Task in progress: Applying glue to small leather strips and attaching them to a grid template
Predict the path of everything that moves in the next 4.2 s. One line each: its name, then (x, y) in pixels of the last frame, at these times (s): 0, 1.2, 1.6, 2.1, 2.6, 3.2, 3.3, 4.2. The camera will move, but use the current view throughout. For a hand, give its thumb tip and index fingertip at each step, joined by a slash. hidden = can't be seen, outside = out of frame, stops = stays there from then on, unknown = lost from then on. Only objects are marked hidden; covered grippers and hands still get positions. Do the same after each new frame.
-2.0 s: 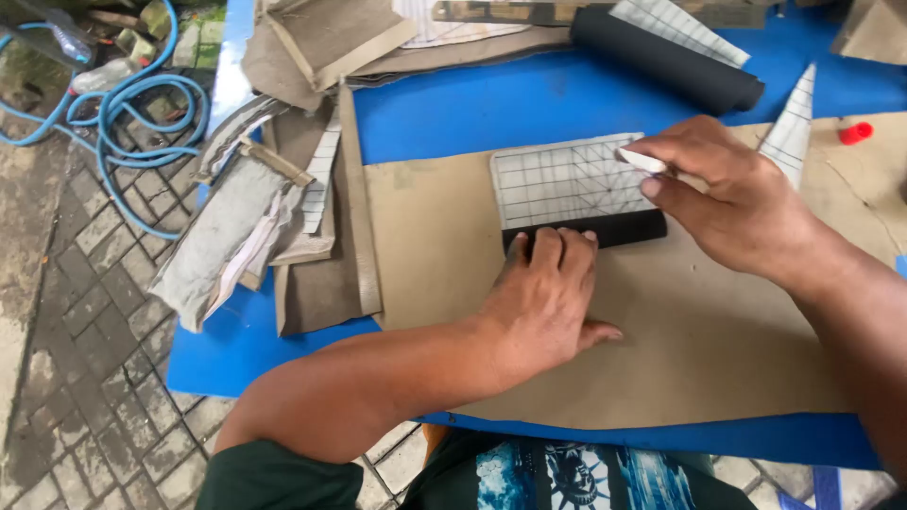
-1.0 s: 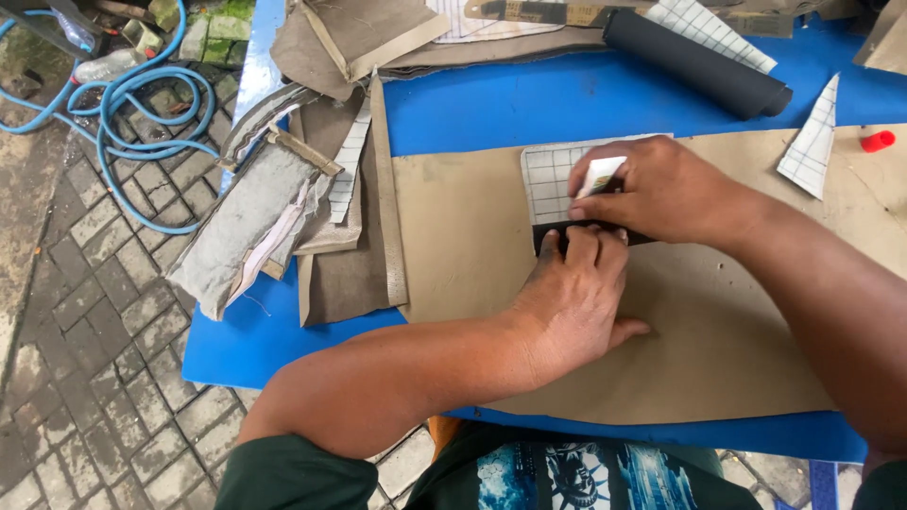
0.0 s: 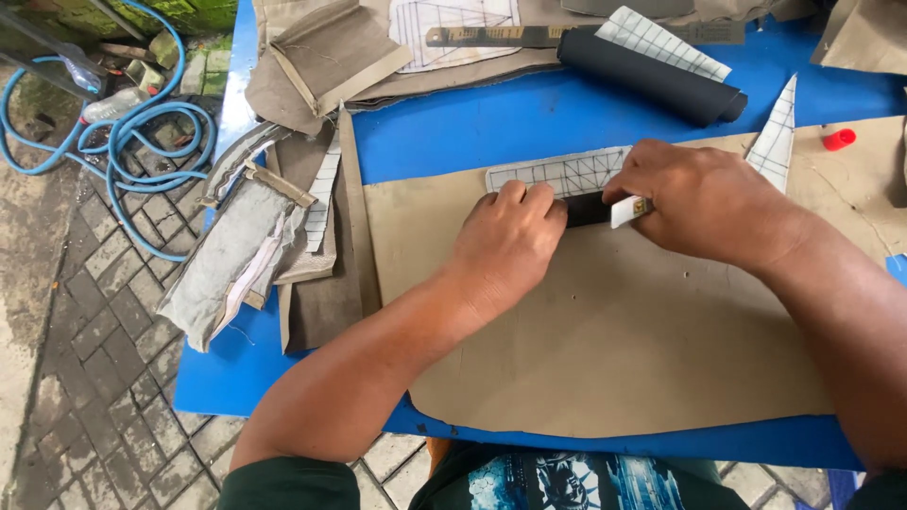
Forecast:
small white glue tube: (631, 211) (584, 224) (635, 212) (629, 207) (573, 201) (616, 187) (645, 185) (641, 193)
black leather sheet with white grid backing: (574, 190) (561, 260) (584, 252) (592, 237) (563, 242) (579, 243) (582, 242) (581, 199)
left hand: (523, 219)/(539, 232) (617, 386)/(590, 287) (546, 291)/(585, 269) (536, 257)/(553, 263) (604, 343)/(564, 247) (602, 339)/(567, 250) (601, 337)/(568, 251) (543, 214)/(551, 189)
right hand: (649, 210)/(613, 192) (587, 249)/(575, 226) (671, 228)/(648, 222) (631, 226)/(624, 217) (565, 213)/(564, 194) (614, 201)/(607, 194) (640, 200)/(634, 196) (621, 204)/(611, 173)

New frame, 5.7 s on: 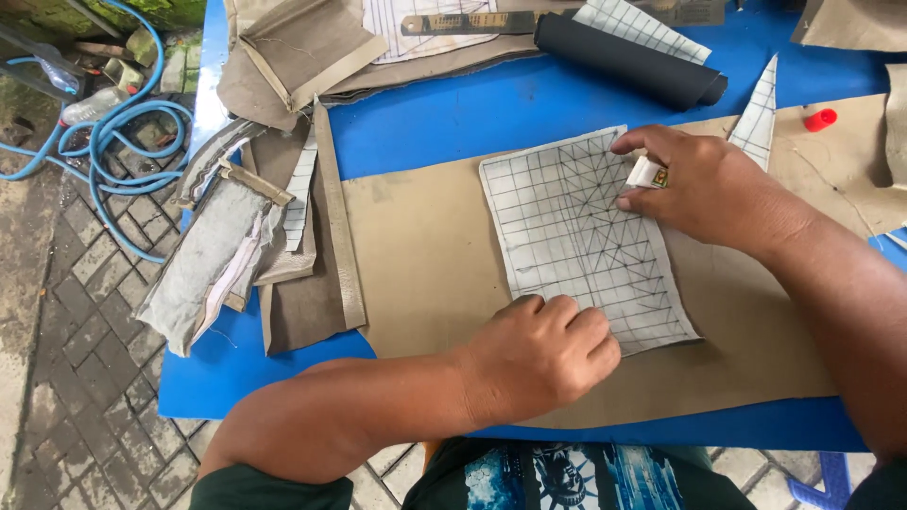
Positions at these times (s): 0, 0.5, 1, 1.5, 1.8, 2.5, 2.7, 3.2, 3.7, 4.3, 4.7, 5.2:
small white glue tube: (645, 174) (622, 235) (573, 265) (546, 265) (600, 245) (624, 219) (621, 205) (618, 215) (627, 258) (628, 270) (575, 223) (569, 232)
black leather sheet with white grid backing: (584, 244) (549, 181) (543, 170) (537, 167) (542, 173) (542, 157) (541, 156) (539, 157) (546, 172) (553, 190) stops
left hand: (590, 323)/(588, 345) (560, 289)/(550, 271) (500, 294)/(520, 253) (507, 299)/(533, 247) (508, 291)/(535, 233) (511, 269)/(505, 262) (507, 256)/(512, 233) (473, 235)/(499, 235) (505, 253)/(517, 267) (597, 379)/(576, 276) (603, 412)/(574, 291) (604, 387)/(589, 273)
right hand: (622, 204)/(617, 152) (607, 275)/(593, 247) (559, 286)/(531, 261) (538, 283)/(523, 256) (592, 277)/(579, 262) (615, 244)/(602, 225) (612, 231)/(605, 202) (614, 231)/(604, 212) (629, 262)/(607, 253) (628, 289)/(613, 274) (562, 240)/(557, 215) (563, 246)/(554, 220)

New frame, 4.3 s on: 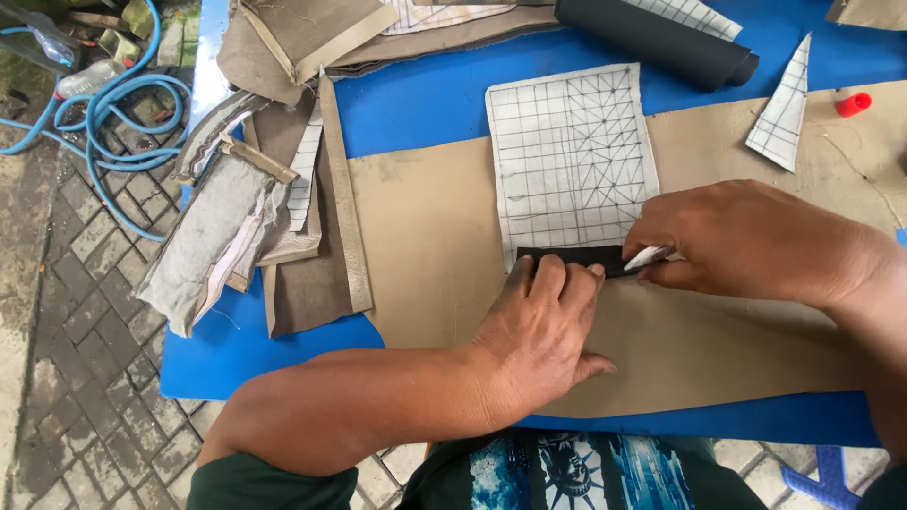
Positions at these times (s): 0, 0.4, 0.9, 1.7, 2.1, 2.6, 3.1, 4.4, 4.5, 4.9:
small white glue tube: (649, 258) (598, 208) (594, 216) (682, 199) (662, 228) (656, 199) (655, 200) (546, 191) (568, 184) (693, 180)
black leather sheet with white grid backing: (574, 173) (571, 173) (576, 167) (575, 174) (576, 167) (574, 159) (574, 158) (577, 144) (572, 145) (582, 163)
left hand: (613, 369)/(596, 263) (617, 403)/(592, 279) (620, 377)/(610, 260) (625, 372)/(613, 258) (561, 288)/(579, 257) (542, 237)/(525, 229) (529, 238)/(554, 249) (611, 328)/(569, 231) (609, 329)/(581, 233) (609, 309)/(589, 224)
right hand: (649, 278)/(633, 262) (583, 226)/(580, 199) (586, 232)/(578, 204) (677, 221)/(666, 202) (645, 254)/(631, 236) (639, 224)/(638, 213) (645, 219)/(640, 211) (532, 206)/(521, 197) (558, 205)/(549, 196) (696, 186)/(716, 191)

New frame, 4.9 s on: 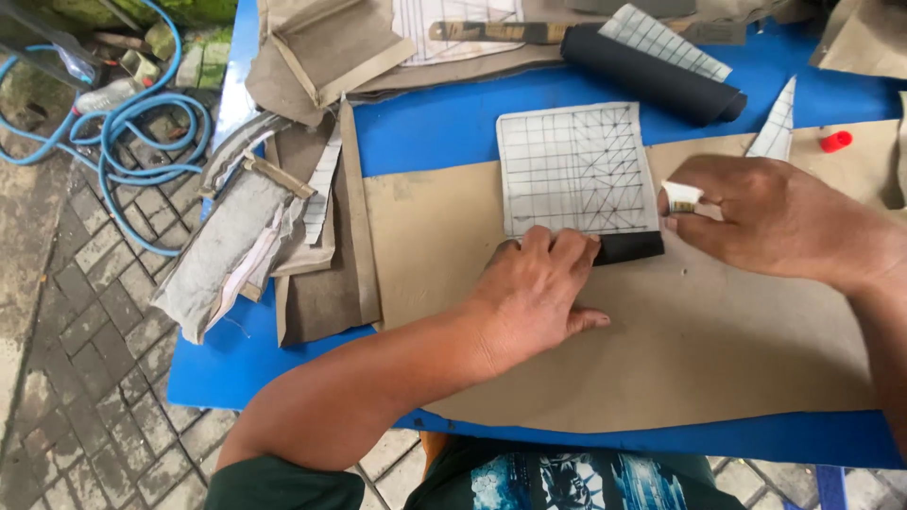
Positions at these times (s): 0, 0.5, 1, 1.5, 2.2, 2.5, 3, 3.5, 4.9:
small white glue tube: (680, 201) (654, 205) (640, 224) (656, 203) (533, 216) (586, 209) (663, 245) (644, 211) (617, 175)
black leather sheet with white grid backing: (578, 184) (576, 167) (577, 164) (580, 204) (576, 177) (564, 200) (578, 199) (576, 189) (564, 192)
left hand: (604, 322)/(584, 241) (549, 236)/(571, 207) (511, 219)/(531, 241) (622, 366)/(596, 259) (631, 368)/(583, 285) (629, 370)/(587, 274) (579, 313)/(598, 261) (553, 230)/(566, 233) (611, 327)/(583, 247)
right hand: (683, 207)/(702, 212) (637, 222)/(628, 203) (650, 223)/(625, 204) (671, 224)/(646, 201) (519, 236)/(512, 225) (574, 231)/(570, 220) (647, 290)/(633, 253) (636, 219)/(631, 202) (604, 199)/(597, 190)

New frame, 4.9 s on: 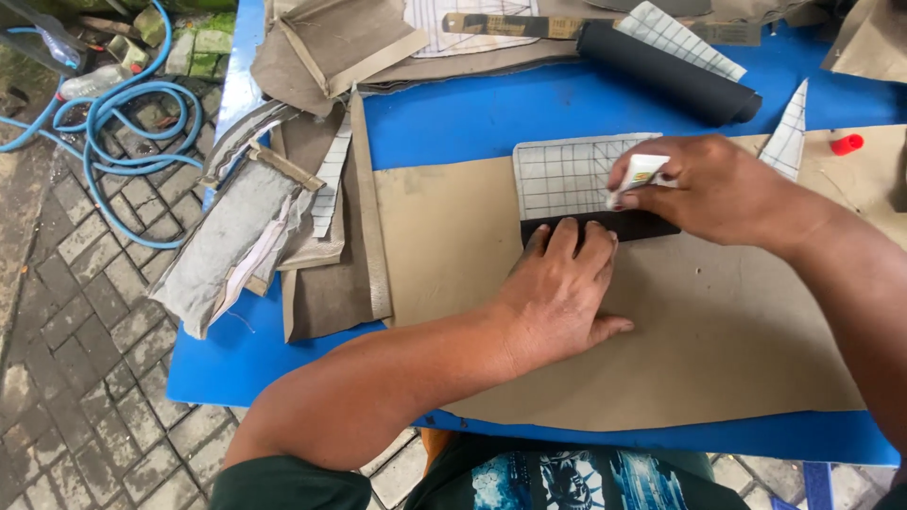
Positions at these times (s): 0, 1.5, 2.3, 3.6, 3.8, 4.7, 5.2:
small white glue tube: (638, 176) (676, 236) (596, 201) (734, 159) (717, 159) (703, 163) (676, 189)
black leather sheet with white grid backing: (584, 191) (608, 226) (564, 230) (615, 212) (613, 212) (616, 210) (621, 202)
left hand: (629, 327)/(601, 246) (639, 336)/(612, 248) (645, 352)/(599, 270) (635, 306)/(605, 218) (636, 315)/(602, 220) (628, 312)/(605, 216) (584, 208)/(605, 197)
right hand: (624, 200)/(616, 190) (663, 266)/(662, 236) (579, 220)/(579, 210) (696, 174)/(672, 159) (687, 182)/(673, 177) (680, 189)/(675, 188) (654, 202)/(638, 189)

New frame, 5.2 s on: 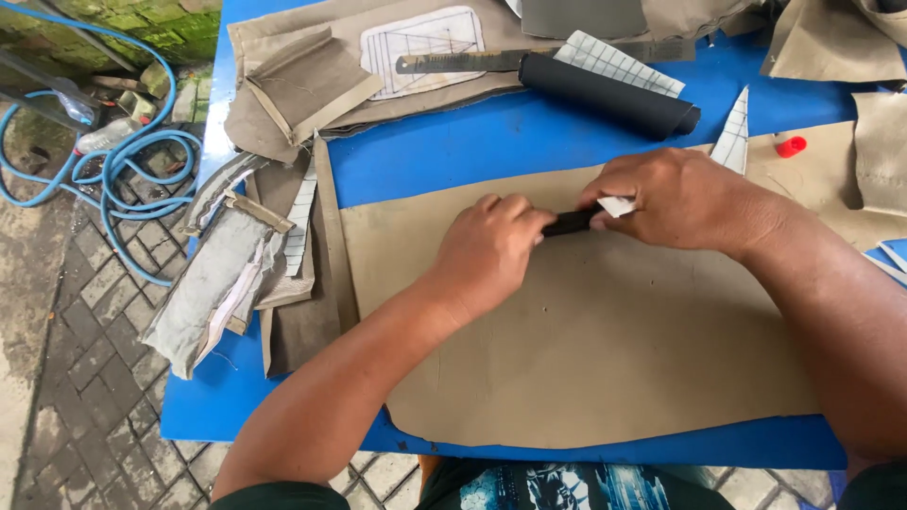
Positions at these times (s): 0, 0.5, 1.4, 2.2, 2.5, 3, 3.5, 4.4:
small white glue tube: (616, 207) (612, 188) (621, 183) (592, 244) (586, 291) (594, 224) (542, 275) (637, 225)
black leather sheet with white grid backing: (567, 222) (557, 199) (532, 207) (551, 250) (544, 227) (535, 191) (535, 185) (540, 191)
left hand: (533, 231)/(552, 218) (532, 224)/(530, 192) (469, 218)/(501, 191) (478, 170)/(480, 180) (466, 152)/(433, 99) (493, 294)/(498, 303) (503, 301)/(508, 287) (530, 317)/(515, 283)
right hand: (598, 220)/(582, 209) (603, 197)/(583, 174) (599, 208)/(581, 179) (575, 277)/(566, 239) (568, 346)/(565, 291) (565, 244)/(560, 244) (527, 303)/(515, 281) (637, 250)/(624, 259)

